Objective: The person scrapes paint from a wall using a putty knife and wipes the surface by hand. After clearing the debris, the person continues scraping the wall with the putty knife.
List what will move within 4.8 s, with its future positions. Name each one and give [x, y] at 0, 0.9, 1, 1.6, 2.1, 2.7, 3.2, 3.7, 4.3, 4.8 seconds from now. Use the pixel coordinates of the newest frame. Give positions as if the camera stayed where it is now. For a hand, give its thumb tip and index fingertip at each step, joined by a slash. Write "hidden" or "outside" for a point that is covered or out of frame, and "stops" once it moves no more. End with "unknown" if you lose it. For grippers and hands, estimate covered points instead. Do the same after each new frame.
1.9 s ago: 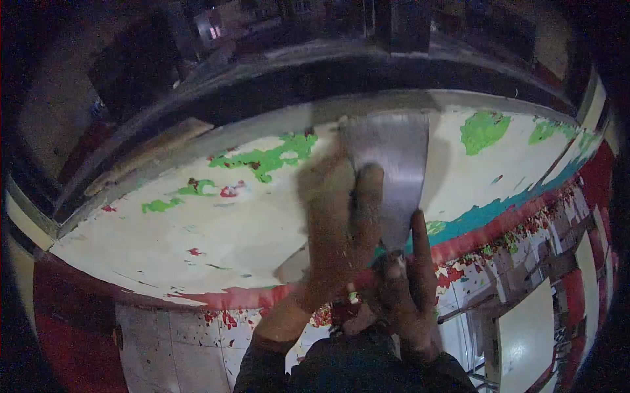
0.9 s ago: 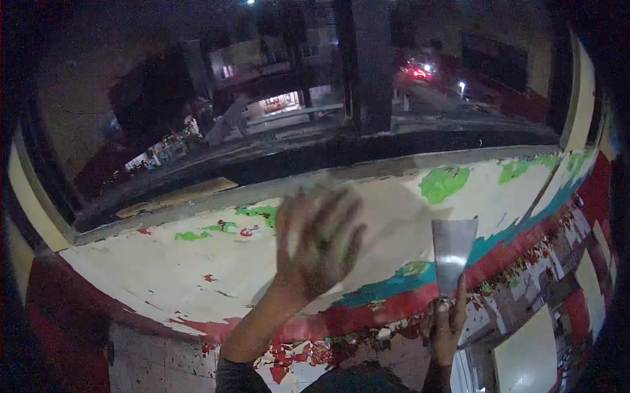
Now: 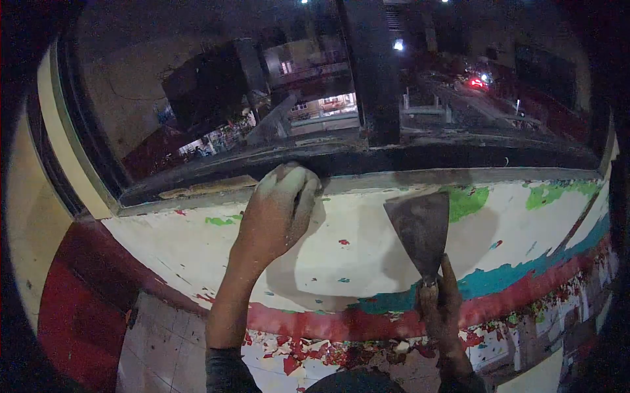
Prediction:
metal putty knife: [423, 240] [426, 214] [427, 215] [473, 223] [502, 230] [444, 224] [358, 270] [353, 266] [326, 260] [323, 263]
left hand: [317, 188]/[313, 180] [322, 193]/[321, 181] [322, 188]/[320, 177] [366, 256]/[375, 227] [375, 244]/[389, 218] [413, 345]/[423, 331] [397, 379]/[405, 364] [315, 349]/[312, 325] [302, 245]/[302, 254] [298, 242]/[299, 251]
right hand: [426, 289]/[439, 257] [429, 264]/[439, 233] [431, 264]/[441, 232] [462, 267]/[481, 241] [487, 280]/[500, 261] [444, 282]/[468, 240] [369, 316]/[397, 284] [339, 315]/[367, 288] [327, 301]/[352, 277] [322, 303]/[351, 281]

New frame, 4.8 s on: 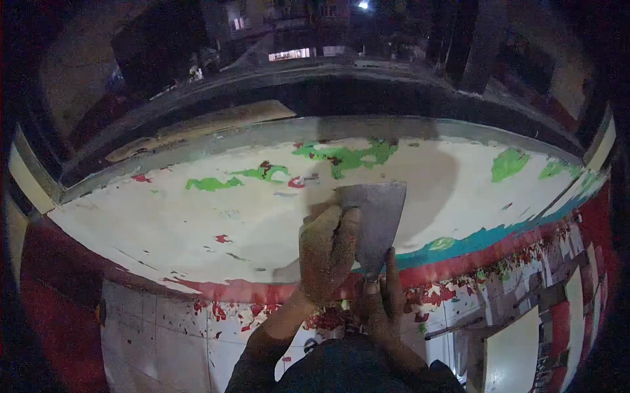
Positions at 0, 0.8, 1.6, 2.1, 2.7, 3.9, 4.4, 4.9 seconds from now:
metal putty knife: [374, 231] [375, 224] [406, 225] [409, 222] [411, 225] [435, 201] [429, 207] [424, 211]
left hand: [354, 206]/[345, 218] [352, 204]/[345, 216] [403, 222]/[396, 207] [404, 216]/[395, 217] [394, 213]/[386, 214] [432, 186]/[425, 194] [417, 200]/[404, 194] [417, 206]/[406, 196]
right hand: [372, 282]/[392, 249] [371, 283]/[394, 249] [403, 277]/[420, 246] [407, 281]/[414, 254] [406, 286]/[421, 252] [432, 268]/[440, 234] [427, 271]/[439, 235] [425, 274]/[433, 240]

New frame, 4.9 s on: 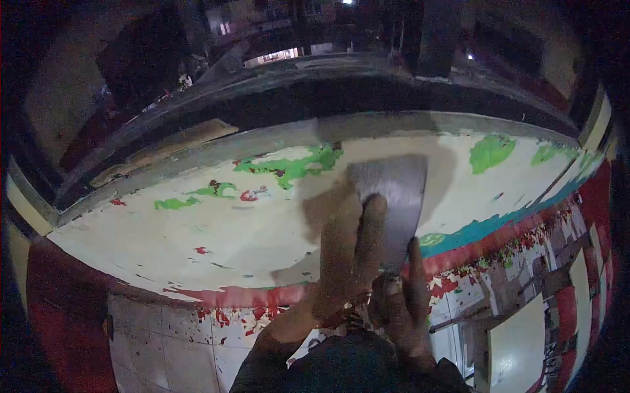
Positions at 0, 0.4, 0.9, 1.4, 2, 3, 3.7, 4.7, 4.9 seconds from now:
metal putty knife: [391, 213] [385, 201] [387, 201] [385, 194] [379, 215] [376, 220] [374, 220] [359, 220] [360, 215]
left hand: [377, 210]/[367, 200] [369, 205]/[358, 200] [375, 213]/[361, 204] [369, 186]/[365, 198] [358, 204]/[357, 225] [359, 234]/[361, 203] [364, 220]/[355, 221] [345, 222]/[342, 215] [345, 229]/[335, 218]
right hand: [396, 281]/[407, 242] [390, 276]/[406, 235] [391, 277]/[415, 235] [389, 274]/[413, 227] [383, 283]/[410, 245] [376, 291]/[402, 252] [378, 290]/[401, 253] [359, 291]/[383, 251] [360, 290]/[390, 251]

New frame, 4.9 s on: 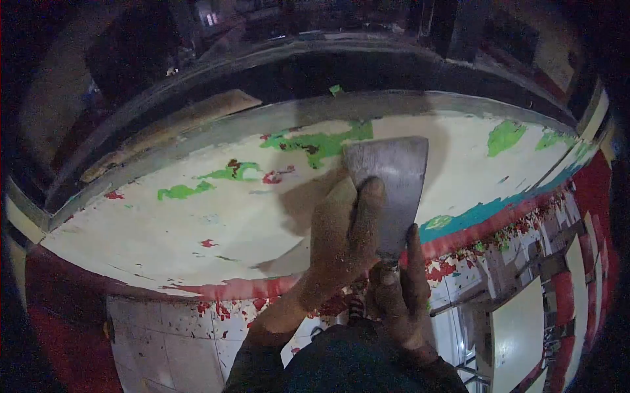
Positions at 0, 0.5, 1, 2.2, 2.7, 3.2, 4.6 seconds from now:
left hand: [379, 210]/[365, 200] [381, 206]/[368, 205] [384, 193]/[377, 206] [387, 190]/[382, 191] [387, 187]/[378, 191] [384, 182]/[379, 185] [378, 183]/[365, 193]
right hand: [390, 275]/[413, 233] [395, 270]/[411, 229] [395, 279]/[416, 236] [392, 275]/[409, 235] [398, 273]/[416, 228] [398, 274]/[419, 228] [393, 263]/[405, 218]

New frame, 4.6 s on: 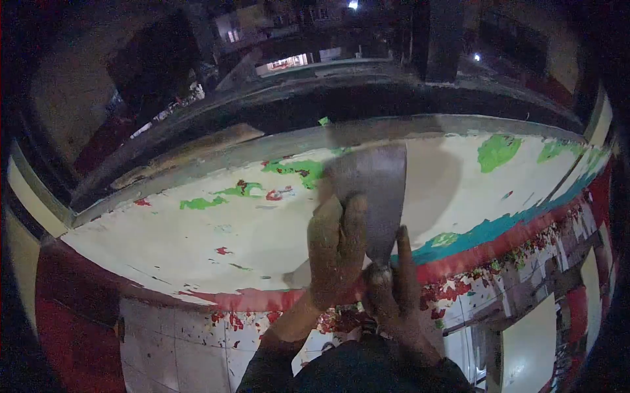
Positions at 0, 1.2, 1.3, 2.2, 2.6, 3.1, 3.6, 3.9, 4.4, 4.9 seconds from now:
metal putty knife: [373, 202] [387, 210] [382, 208] [384, 205] [392, 213] [391, 205] [388, 200] [384, 195] [381, 203] [376, 208]
left hand: [360, 200]/[354, 209] [378, 196]/[375, 228] [374, 196]/[370, 225] [378, 204]/[374, 209] [386, 202]/[378, 209] [383, 194]/[374, 209] [383, 196]/[372, 209] [377, 193]/[366, 211] [371, 200]/[363, 213] [365, 209]/[357, 220]
right hand: [380, 273]/[396, 233] [394, 285]/[411, 238] [388, 279]/[401, 239] [392, 276]/[405, 234] [394, 281]/[411, 239] [395, 278]/[412, 235] [394, 272]/[412, 231] [391, 272]/[409, 229] [387, 278]/[406, 236] [382, 281]/[405, 236]

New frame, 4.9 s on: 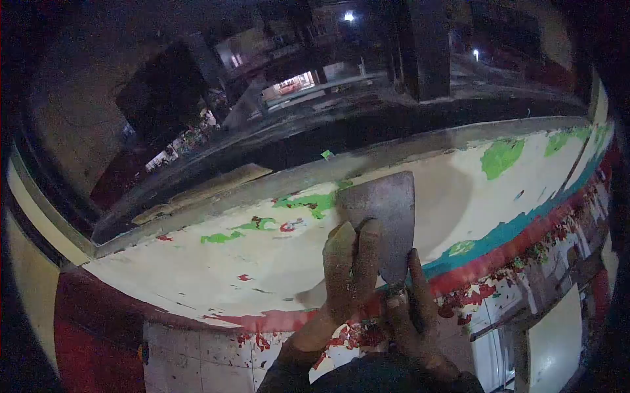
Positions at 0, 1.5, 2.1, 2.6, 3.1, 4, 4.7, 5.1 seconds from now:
left hand: [374, 233]/[367, 243] [363, 227]/[362, 241] [373, 229]/[366, 241] [368, 220]/[363, 237] [365, 213]/[368, 220] [381, 221]/[375, 236] [381, 223]/[374, 234] [378, 221]/[372, 218]

